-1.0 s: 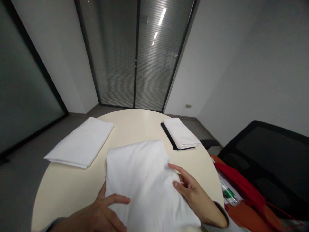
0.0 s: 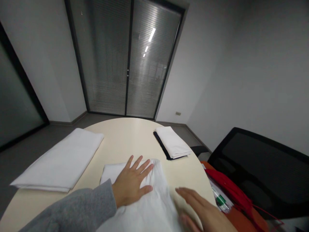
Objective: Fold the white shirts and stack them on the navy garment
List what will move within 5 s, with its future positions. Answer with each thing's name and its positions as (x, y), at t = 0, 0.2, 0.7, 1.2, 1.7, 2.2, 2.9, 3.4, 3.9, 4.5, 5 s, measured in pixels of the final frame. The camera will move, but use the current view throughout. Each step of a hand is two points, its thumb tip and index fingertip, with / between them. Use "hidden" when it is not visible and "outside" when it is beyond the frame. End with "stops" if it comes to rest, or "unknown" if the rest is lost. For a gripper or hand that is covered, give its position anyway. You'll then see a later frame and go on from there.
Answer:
white shirt: (138, 208) (138, 208) (142, 195) (140, 190) (138, 189) (138, 188) (138, 194) stops
left hand: (152, 190)/(154, 168) (153, 189)/(155, 167) (151, 189)/(155, 167) (148, 198)/(158, 174) (152, 210)/(160, 181) (153, 207)/(160, 182) (147, 189)/(151, 166) (139, 171)/(142, 158) (139, 171)/(141, 157) (145, 175)/(145, 168) (148, 178)/(142, 188)
right hand: (177, 200)/(171, 181) (158, 160)/(159, 155) (154, 161)/(153, 162) (157, 162)/(155, 154) (158, 163)/(155, 159) (159, 169)/(157, 161) (145, 180)/(146, 160) (145, 177)/(149, 159) (147, 176)/(150, 159) (147, 173)/(145, 161) (143, 179)/(139, 169)

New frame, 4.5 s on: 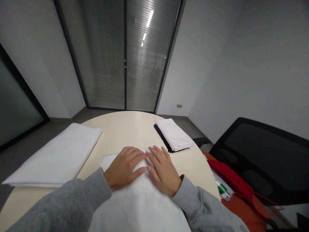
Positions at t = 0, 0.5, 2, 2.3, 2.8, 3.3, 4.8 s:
left hand: (146, 169)/(146, 161) (149, 173)/(143, 182) (149, 177)/(152, 179) (148, 178)/(151, 175) (146, 164)/(147, 167) (141, 178)/(145, 159) outside
right hand: (148, 167)/(146, 155) (144, 174)/(139, 163) (149, 169)/(135, 168) (153, 169)/(136, 170) (163, 157)/(144, 156) (144, 167)/(145, 152) outside/(138, 211)

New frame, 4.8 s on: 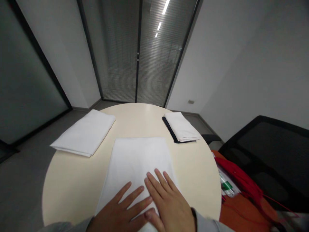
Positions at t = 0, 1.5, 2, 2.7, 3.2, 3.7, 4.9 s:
white shirt: (141, 180) (140, 194) (140, 200) (136, 190) (136, 193) (136, 193) (132, 188)
left hand: (142, 219)/(151, 212) (95, 220)/(113, 217) (101, 222)/(120, 215) (98, 209)/(103, 201) (105, 177)/(98, 160) (108, 170)/(107, 172) (98, 219)/(107, 196)

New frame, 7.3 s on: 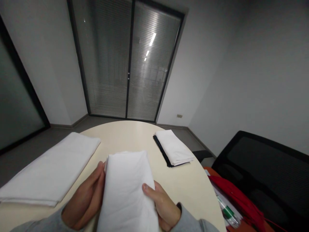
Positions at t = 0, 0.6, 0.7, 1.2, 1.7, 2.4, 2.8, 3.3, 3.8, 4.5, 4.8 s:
white shirt: (128, 192) (131, 199) (129, 195) (129, 200) (128, 205) (127, 203) (127, 187) outside outside outside outside
left hand: (111, 164)/(121, 156) (119, 173)/(122, 162) (116, 169)/(118, 160) (114, 166)/(107, 157) (132, 198)/(140, 182) (127, 190)/(134, 177) (120, 188)/(129, 164) (120, 195)/(122, 193) (108, 191)/(107, 193) (101, 194)/(96, 197) (104, 191)/(92, 202)
right hand: (143, 186)/(133, 180) (143, 182)/(139, 178) (143, 186)/(138, 180) (148, 182)/(146, 180) outside/(115, 212) outside/(130, 214) (153, 192)/(148, 182) (163, 210)/(163, 190) (130, 226)/(125, 198) (140, 196)/(138, 192) (142, 189)/(142, 196)

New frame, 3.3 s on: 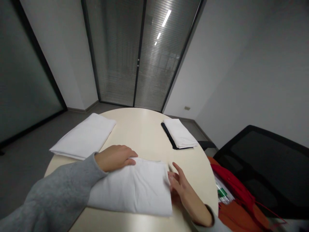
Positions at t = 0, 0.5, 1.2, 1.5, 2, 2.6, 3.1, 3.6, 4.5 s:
left hand: (137, 161)/(137, 160) (127, 159)/(125, 160) (122, 158)/(118, 161) (125, 157)/(115, 164) (122, 161)/(117, 162) (122, 165)/(126, 155) (140, 187)/(149, 168) (129, 183)/(138, 164) (91, 197)/(115, 185)
right hand: (170, 173)/(170, 163) (143, 182)/(139, 164) (151, 165)/(149, 163) (152, 161)/(152, 166) (153, 160)/(155, 168) (152, 160)/(154, 163) (146, 167)/(145, 155) (147, 186)/(148, 162) (173, 231)/(164, 182)

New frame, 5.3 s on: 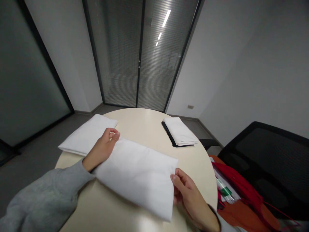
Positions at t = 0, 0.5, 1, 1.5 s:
white shirt: (136, 174) (142, 190) stops
left hand: (120, 134)/(118, 134) (140, 173)/(149, 162) (136, 160)/(143, 152) (135, 160)/(141, 153)
right hand: (169, 174)/(170, 182) (148, 183)/(150, 161) (137, 202)/(129, 187) outside

